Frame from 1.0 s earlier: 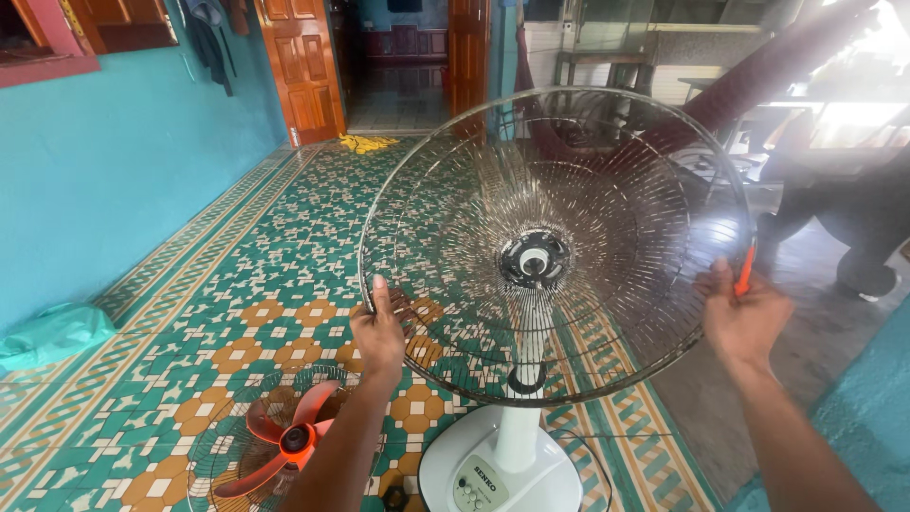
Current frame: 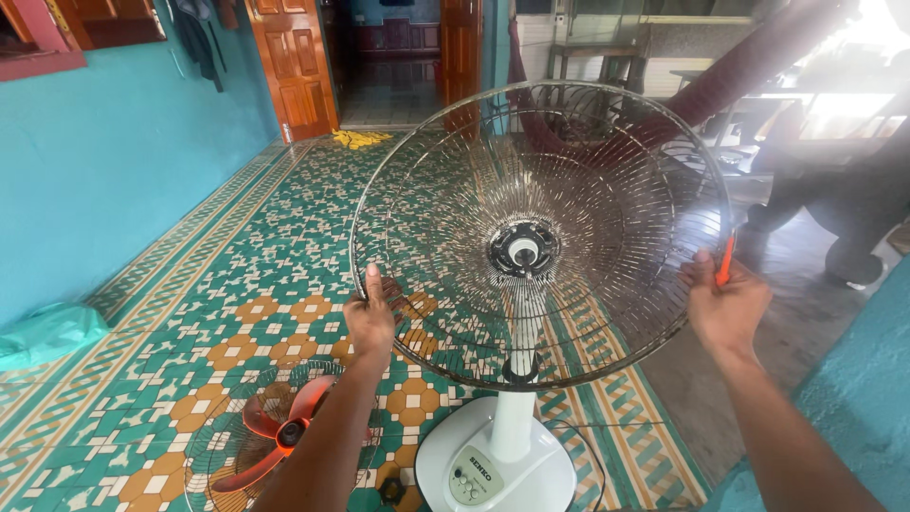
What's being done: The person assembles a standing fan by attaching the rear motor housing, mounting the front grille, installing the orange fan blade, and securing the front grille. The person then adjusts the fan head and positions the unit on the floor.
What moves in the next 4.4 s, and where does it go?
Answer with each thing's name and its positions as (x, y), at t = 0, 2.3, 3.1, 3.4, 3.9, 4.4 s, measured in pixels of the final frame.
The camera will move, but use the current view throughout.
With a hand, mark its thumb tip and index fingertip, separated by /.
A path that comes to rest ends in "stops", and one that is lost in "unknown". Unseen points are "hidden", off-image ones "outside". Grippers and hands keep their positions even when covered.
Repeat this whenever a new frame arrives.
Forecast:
rear wire fan grille with black handle: (535, 242) (543, 275) (487, 315) (435, 304) (435, 277) (539, 252)
small orange screwdriver: (725, 262) hidden (406, 455) (426, 442) (471, 412) (540, 366)
black ring-shaped grille lock nut: (391, 489) (391, 489) (394, 474) (410, 454) (448, 408) (510, 334)
left hand: (372, 266)/(393, 288) (411, 323)/(371, 278) (390, 323)/(394, 291) (378, 332)/(385, 290) (382, 312)/(386, 265) (367, 317)/(354, 272)

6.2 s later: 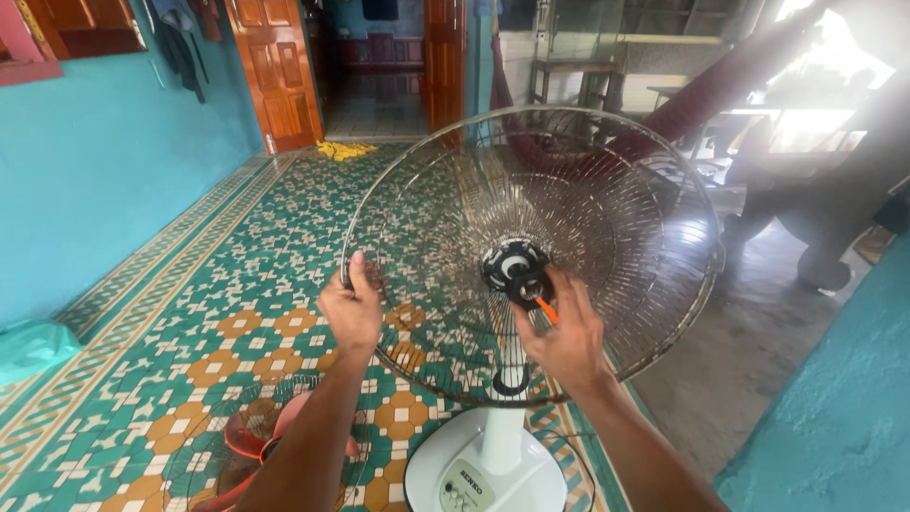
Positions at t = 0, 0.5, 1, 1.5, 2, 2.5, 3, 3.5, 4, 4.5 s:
small orange screwdriver: (546, 309) (514, 383) (599, 400) (682, 311) (682, 309) (612, 345) (536, 330) (524, 302) (519, 296) (535, 310)
black ring-shaped grille lock nut: (530, 289) (496, 343) (599, 367) (671, 305) (669, 305) (602, 309) (522, 287) (510, 273) stops
right hand: (516, 303)/(550, 265) (490, 361)/(509, 316) (569, 381)/(604, 342) (640, 308)/(671, 285) (640, 307)/(666, 283) (573, 319)/(614, 277) (504, 305)/(527, 266) (506, 295)/(525, 254) (496, 298)/(522, 256) (518, 313)/(544, 268)

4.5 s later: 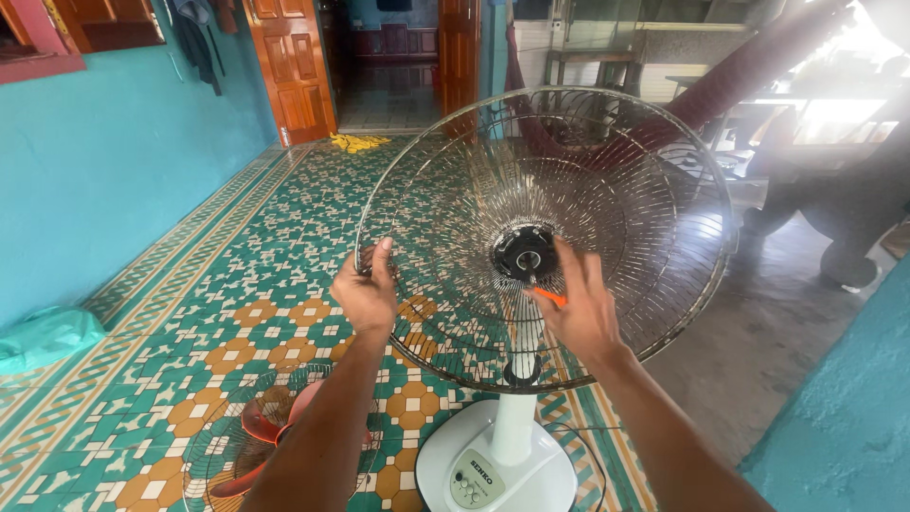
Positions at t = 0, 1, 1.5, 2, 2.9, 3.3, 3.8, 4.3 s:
small orange screwdriver: (547, 296) (535, 283) (553, 280) (537, 284) (529, 294) (527, 283) (521, 276) (527, 308)
right hand: (531, 299)/(557, 254) (544, 288)/(543, 245) (525, 292)/(546, 256) (537, 289)/(534, 242) (524, 290)/(541, 244) (504, 272)/(553, 256) (498, 264)/(550, 259) (551, 303)/(520, 246)

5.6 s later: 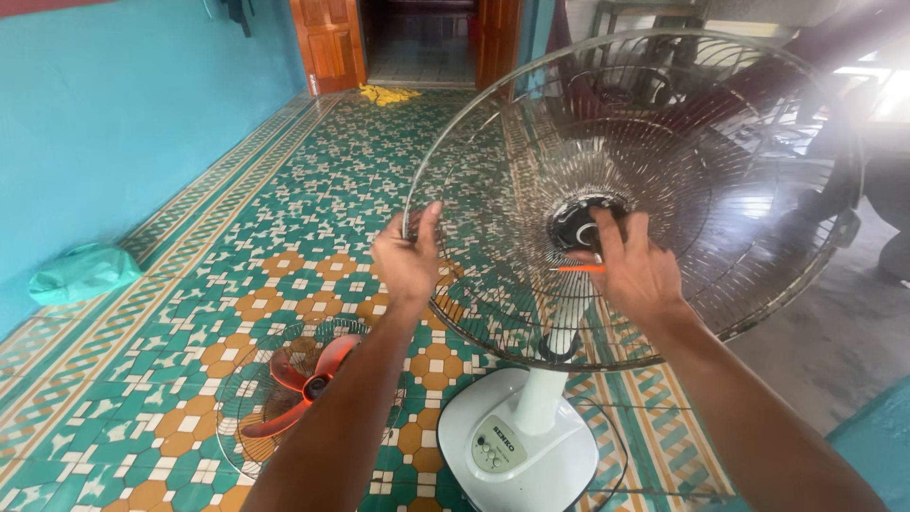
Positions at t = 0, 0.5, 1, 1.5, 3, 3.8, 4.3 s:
small orange screwdriver: (577, 269) (615, 302) (500, 368) (468, 413) hidden (347, 400) (385, 351)
black ring-shaped grille lock nut: (587, 230) (610, 219) stops
orange five-blade fan propeller: (316, 387) (316, 387) (316, 387) (316, 387) (316, 387) (342, 404) (323, 375)
black blade cap knob: (316, 385) (316, 385) (316, 385) (316, 385) (316, 385) (340, 396) (361, 343)
left hand: (435, 207)/(433, 220) (441, 237)/(388, 202) (288, 379)/(196, 310) outside/(148, 430) (320, 439)/(284, 396) (352, 431)/(333, 403) (323, 414)/(307, 393)
right hand: (578, 265)/(600, 209) (622, 304)/(633, 217) (484, 329)/(492, 277) (465, 366)/(434, 359) (365, 386)/(359, 365) (353, 406)/(346, 392) (372, 336)/(370, 347)

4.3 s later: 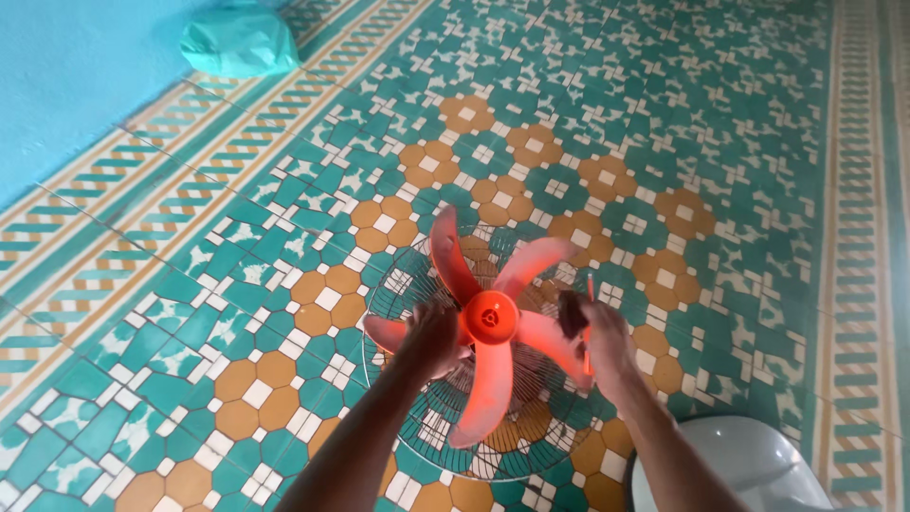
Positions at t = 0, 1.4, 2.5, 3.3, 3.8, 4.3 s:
small orange screwdriver: (589, 327) outside hidden hidden hidden hidden
orange five-blade fan propeller: (489, 317) outside hidden outside outside outside
left hand: (469, 357)/(455, 319) outside unknown
right hand: (579, 299)/(564, 307) outside unknown

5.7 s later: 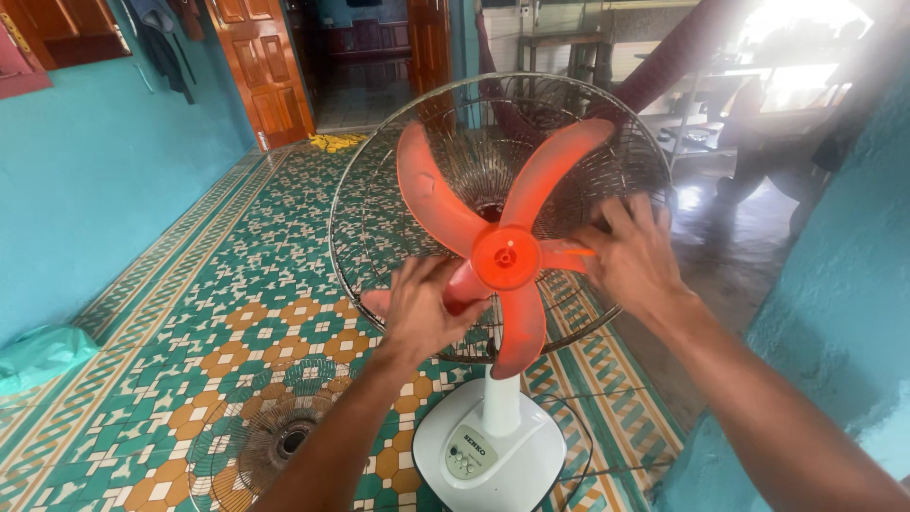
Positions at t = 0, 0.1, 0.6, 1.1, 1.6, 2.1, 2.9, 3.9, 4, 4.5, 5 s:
small orange screwdriver: (577, 253) (576, 242) (575, 240) (564, 275) (557, 242) (552, 243) (562, 308) (535, 240) (535, 249) (543, 311) (507, 291)
black blade cap knob: hidden hidden hidden hidden hidden hidden (514, 305) (498, 261) (498, 263) (495, 263) (490, 258)
left hand: (482, 307)/(466, 257) (482, 305)/(466, 256) (484, 308)/(467, 264) (483, 311)/(461, 271) (488, 298)/(464, 259) (485, 298)/(463, 257) (511, 327)/(505, 283) (510, 279)/(486, 266) stops
right hand: (590, 262)/(574, 241) (585, 255)/(575, 238) (573, 250)/(572, 238) (582, 276)/(570, 253) (574, 247)/(565, 227) (573, 249)/(564, 228) (526, 278)/(516, 287) (538, 248)/(530, 227) (548, 261)/(532, 235) (531, 316)/(526, 296) (539, 287)/(514, 229)

